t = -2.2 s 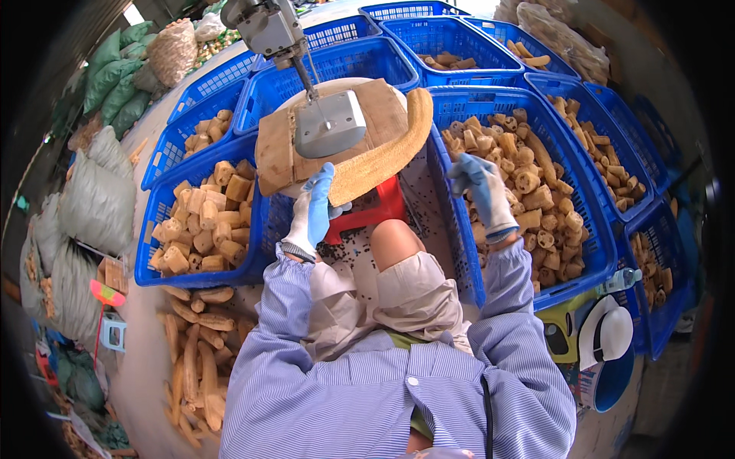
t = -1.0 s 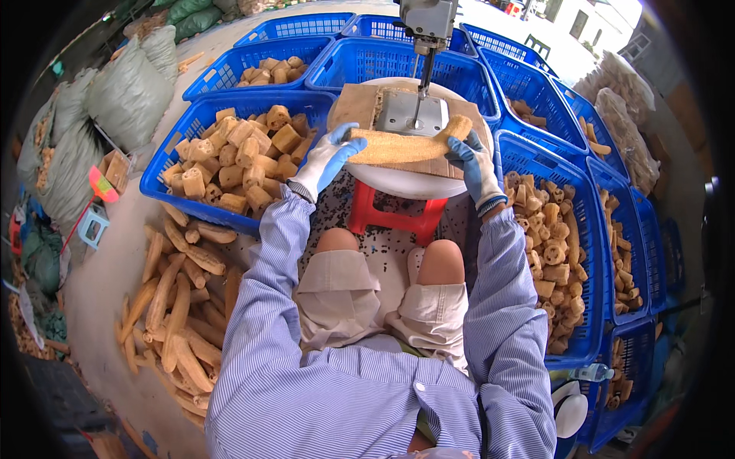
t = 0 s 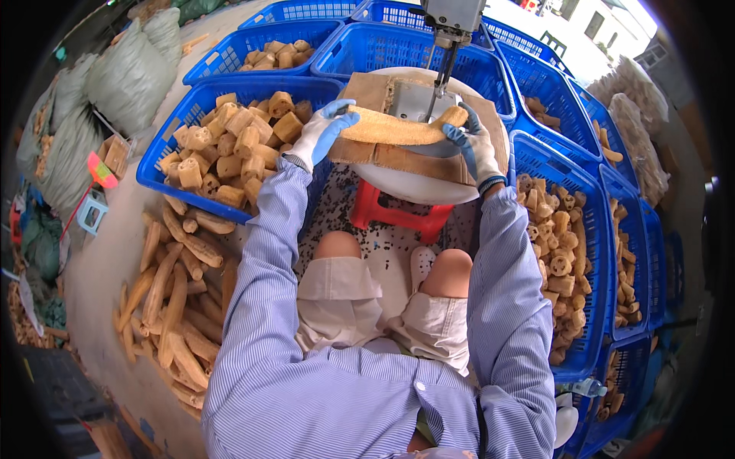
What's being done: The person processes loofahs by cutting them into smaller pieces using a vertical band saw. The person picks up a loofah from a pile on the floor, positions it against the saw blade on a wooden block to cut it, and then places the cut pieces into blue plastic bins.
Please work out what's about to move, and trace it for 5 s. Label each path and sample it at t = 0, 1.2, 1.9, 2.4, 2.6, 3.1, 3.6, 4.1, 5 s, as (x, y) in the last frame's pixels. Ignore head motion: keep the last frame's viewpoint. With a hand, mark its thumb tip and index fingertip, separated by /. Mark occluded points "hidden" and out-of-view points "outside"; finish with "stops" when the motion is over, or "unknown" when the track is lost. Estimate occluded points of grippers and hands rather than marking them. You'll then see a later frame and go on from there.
long curved pale loofah: (396, 130) (397, 115) (402, 115) (394, 110) (389, 106) (340, 12) hidden hidden hidden
short pale loofah end piece: hidden hidden hidden (446, 109) (446, 111) (514, 167) hidden hidden hidden
tapered brown loofah: (230, 283) (230, 283) (230, 283) (230, 283) (230, 283) (230, 283) (230, 283) (235, 305) (376, 194)
left hand: (356, 116)/(353, 105) (362, 87)/(355, 93) (363, 84)/(356, 95) (359, 84)/(351, 96) (358, 81)/(353, 91) (337, 51)/(303, 29) (304, 241)/(276, 221) (245, 322)/(235, 323) (289, 204)/(266, 172)
right hand: (443, 126)/(454, 104) (440, 107)/(446, 99) (432, 125)/(444, 100) (436, 119)/(457, 101) (440, 119)/(459, 106) (518, 178)/(528, 171) (569, 258)/(572, 260) (550, 238)/(551, 229) (515, 207)/(504, 187)

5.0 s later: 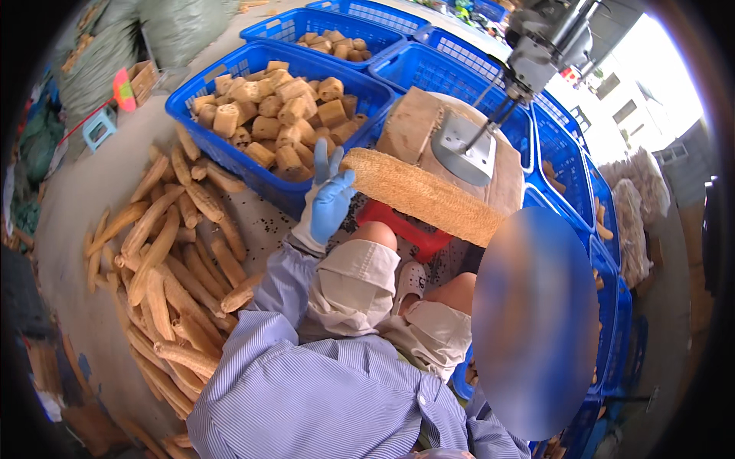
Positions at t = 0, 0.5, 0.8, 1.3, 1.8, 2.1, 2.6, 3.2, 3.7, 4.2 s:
tapered brown loofah: (425, 195) (499, 198) (513, 198) (515, 192) (518, 181) (518, 175) (568, 271) (543, 256) (500, 174) (498, 170)
left hand: (345, 176)/(330, 141) (448, 174)/(448, 161) (452, 165)/(451, 151) (457, 159)/(455, 155) (463, 146)/(460, 144) (461, 130)/(457, 130) (520, 267)/(522, 262) (508, 235)/(510, 208) (455, 152)/(455, 132) (450, 149)/(446, 117)
right hand: (528, 242)/(521, 226) (484, 226)/(523, 181) (476, 199)/(490, 163) (478, 184)/(495, 155) (481, 172)/(496, 146) (486, 158)/(497, 146) (564, 250)/(558, 244) (509, 268)/(533, 221) (477, 189)/(492, 153) (474, 182)/(490, 149)

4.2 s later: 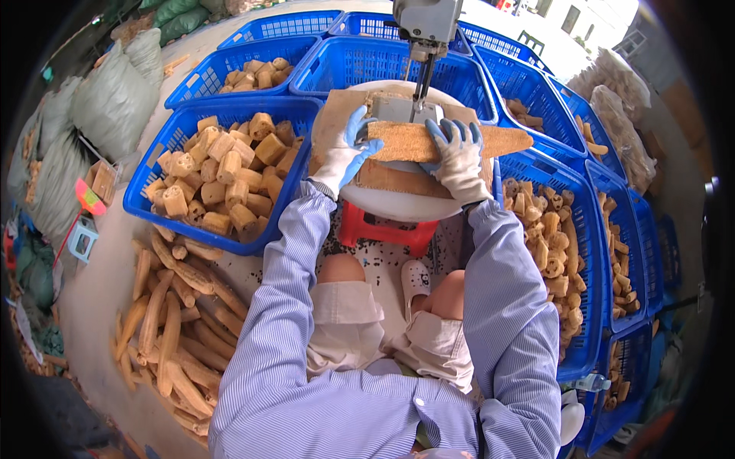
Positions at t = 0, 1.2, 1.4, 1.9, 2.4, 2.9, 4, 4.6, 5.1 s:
tapered brown loofah: (446, 141) (459, 132) (467, 146) (443, 166) (430, 146) (428, 139) (425, 129) (448, 123) (427, 196)
thick brown loofah segment: hidden (355, 93) (251, 124) hidden hidden hidden hidden hidden hidden
left hand: (383, 143)/(366, 110) (337, 93)/(322, 97) (288, 119)/(269, 127) (396, 169)/(387, 135) (381, 157)/(379, 122) (380, 147)/(379, 115) (374, 99)/(368, 104) (355, 90)/(347, 95) (409, 221)/(384, 157)
right hand: (427, 164)/(428, 122) (429, 143)/(435, 105) (444, 166)/(440, 118) (437, 192)/(435, 137) (434, 168)/(431, 125) (433, 161)/(430, 119) (418, 136)/(434, 115) (420, 130)/(434, 111) (410, 223)/(418, 166)

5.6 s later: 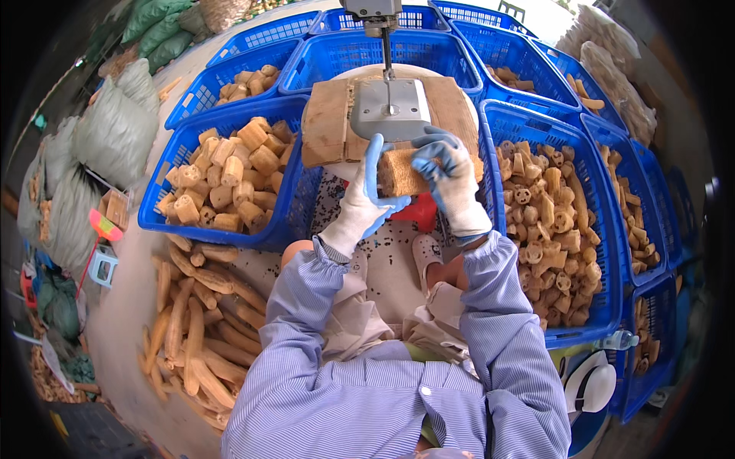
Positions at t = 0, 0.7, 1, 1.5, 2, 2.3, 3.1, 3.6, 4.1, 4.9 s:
tapered brown loofah: (425, 172) (433, 173) (439, 180) (426, 153) (374, 123) (365, 127) (361, 120) (354, 114) (329, 143) hidden
small brown loofah tip: hidden hidden hidden hidden hidden hidden hidden (395, 97) (421, 112) hidden
left hand: (404, 202)/(377, 135) (392, 176)/(383, 144) (410, 200)/(401, 155) (361, 163)/(355, 136) (328, 124)/(321, 103) (322, 120)/(314, 108) (331, 95)/(322, 99) (327, 87)/(325, 95) (296, 142)/(287, 121) (288, 260)/(255, 251)
right hand: (420, 160)/(426, 153) (551, 213)/(557, 197) (400, 189)/(405, 155) (563, 191)/(565, 192) (415, 131)/(418, 109) (401, 126)/(404, 116) (401, 108)/(405, 107) (398, 102)/(401, 95) (429, 116)/(427, 111) (536, 162)/(537, 157)

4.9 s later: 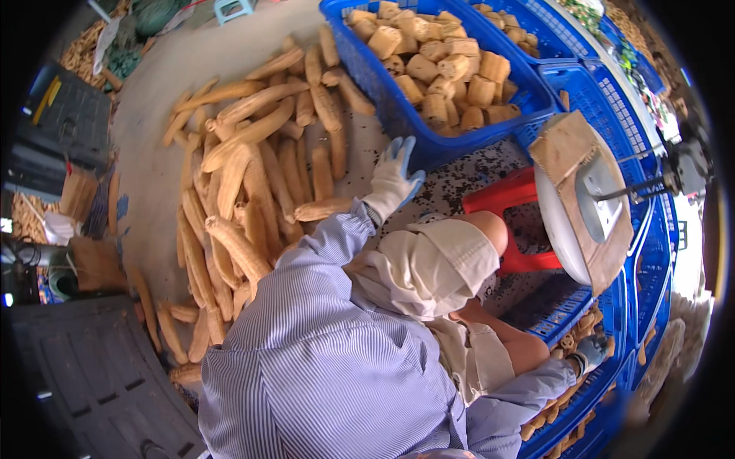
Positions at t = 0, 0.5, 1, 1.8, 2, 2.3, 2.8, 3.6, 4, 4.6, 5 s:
long yellow loofah with bent tip: (239, 248) (239, 248) (195, 181) (574, 216) (593, 252) (598, 257) (603, 251) (612, 252) (614, 274) (590, 355) (600, 285)
left hand: (420, 175)/(407, 138) (298, 126)/(278, 105) (209, 160)/(219, 165) (502, 177)/(523, 139) (557, 206)/(567, 184) (582, 204)/(586, 185) (584, 202)/(592, 192) (592, 190)/(597, 179) (594, 191)/(590, 179) (596, 300)/(599, 288) (585, 239)/(602, 221)
right hand: (591, 333)/(593, 330) (580, 341)/(585, 343) (591, 323)/(596, 324) (611, 301)/(635, 317) (565, 249)/(607, 236) (581, 245)/(604, 227) (590, 232)/(613, 224) (601, 224)/(618, 215) (606, 247)/(629, 235) (579, 332)/(605, 317) (583, 285)/(616, 259)

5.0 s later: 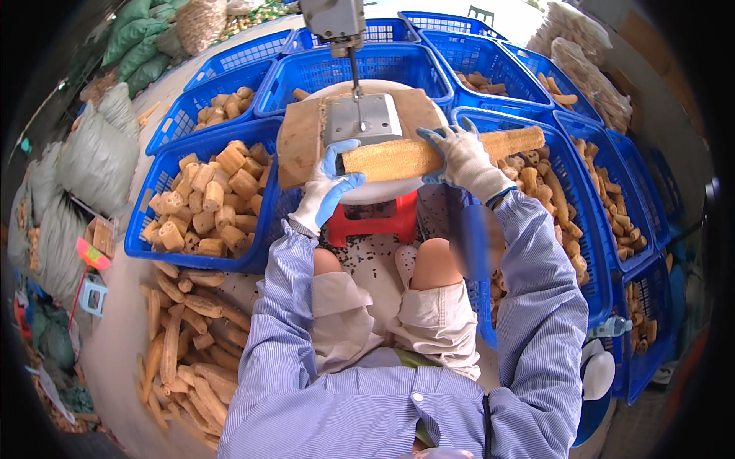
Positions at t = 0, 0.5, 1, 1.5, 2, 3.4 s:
long yellow loofah with bent tip: (446, 153) (409, 132) (390, 134) (382, 132) (380, 125) (375, 107)
left hand: (364, 174)/(359, 145) (329, 145)/(318, 123) (303, 158)/(290, 128) (304, 154)/(296, 132) (303, 147)/(292, 127) (290, 122)/(284, 117)
right hand: (430, 178)/(419, 129) (395, 154)/(390, 113) (392, 153)/(387, 115) (383, 150)/(378, 117) (381, 142)/(375, 109) (373, 122)/(375, 99)

